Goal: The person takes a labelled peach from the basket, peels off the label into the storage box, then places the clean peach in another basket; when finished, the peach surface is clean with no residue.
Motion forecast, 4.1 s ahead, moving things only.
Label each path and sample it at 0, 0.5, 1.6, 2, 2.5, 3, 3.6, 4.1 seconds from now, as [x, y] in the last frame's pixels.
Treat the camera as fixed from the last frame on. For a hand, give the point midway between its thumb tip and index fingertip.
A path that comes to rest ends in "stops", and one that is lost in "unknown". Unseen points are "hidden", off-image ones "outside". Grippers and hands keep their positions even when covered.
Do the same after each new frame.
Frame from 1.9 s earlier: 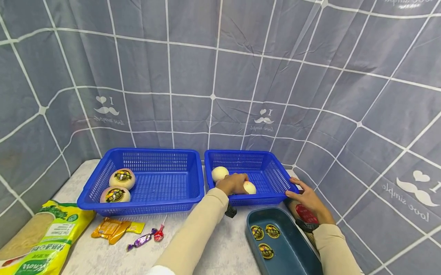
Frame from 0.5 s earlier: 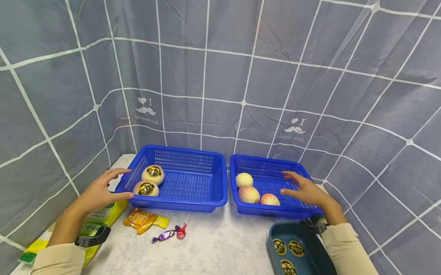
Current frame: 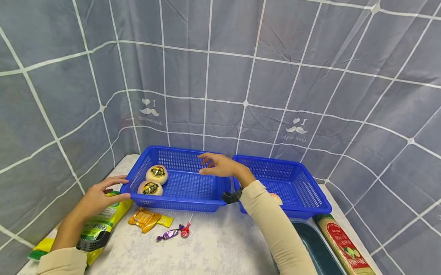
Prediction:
yellow-pink peach: [150, 189] [150, 189] [149, 189] [152, 189] [159, 185] [193, 190] [237, 240] [239, 242]
round black and gold label: [150, 188] [150, 188] [150, 189] [152, 188] [160, 181] [193, 185] [238, 236] [242, 238]
right hand: [196, 167] [160, 182] [145, 191] [148, 193] [156, 186] [190, 192] [234, 242] [234, 244]

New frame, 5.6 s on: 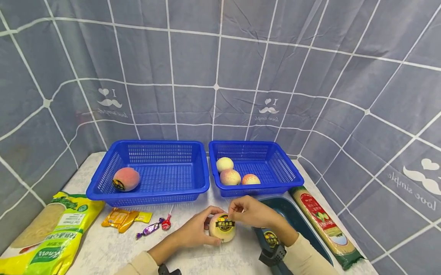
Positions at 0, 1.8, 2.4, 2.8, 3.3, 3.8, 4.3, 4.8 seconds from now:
yellow-pink peach: [223, 228] [222, 227] [222, 227] [223, 226] [244, 177] [248, 156] [250, 165] [245, 169]
round black and gold label: [224, 223] [285, 237] stops
left hand: [221, 228] [220, 227] [220, 227] [222, 225] [241, 176] [247, 155] [249, 164] [242, 171]
right hand: [229, 218] [280, 216] [294, 179] stops

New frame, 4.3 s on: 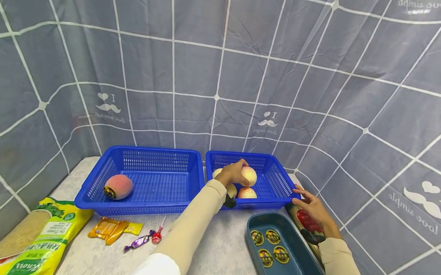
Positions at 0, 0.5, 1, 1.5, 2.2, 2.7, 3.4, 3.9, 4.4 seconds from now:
yellow-pink peach: [247, 176] [242, 181] stops
pink-blushed peach: [118, 187] [118, 187] [118, 187] [118, 187] [118, 187] [118, 187] [132, 187] [147, 183] [207, 247]
round black and gold label: [110, 192] [110, 192] [110, 192] [110, 192] [110, 192] [110, 192] [125, 185] [144, 180] [205, 244]
left hand: [246, 176] [238, 182] [236, 172] [148, 186] [84, 198] stops
right hand: [292, 196] [292, 196] [292, 196] [286, 180] [164, 162] [109, 183] [126, 185] [145, 184] [204, 243]

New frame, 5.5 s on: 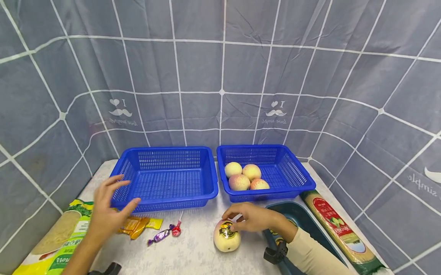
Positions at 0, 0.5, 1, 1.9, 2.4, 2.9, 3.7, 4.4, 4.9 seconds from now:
pink-blushed peach: [227, 237] [227, 238] [228, 237] [227, 236] [227, 235] [227, 235] [227, 235] [282, 171] [280, 175]
round black and gold label: [227, 230] [228, 231] [229, 232] [291, 239] [292, 263] stops
left hand: [134, 194] [224, 236] [225, 237] [224, 237] [224, 236] [224, 236] [226, 235] [278, 170] [279, 173]
right hand: [224, 227] [228, 229] [232, 229] [293, 235] [291, 258] [287, 226] [305, 184] stops

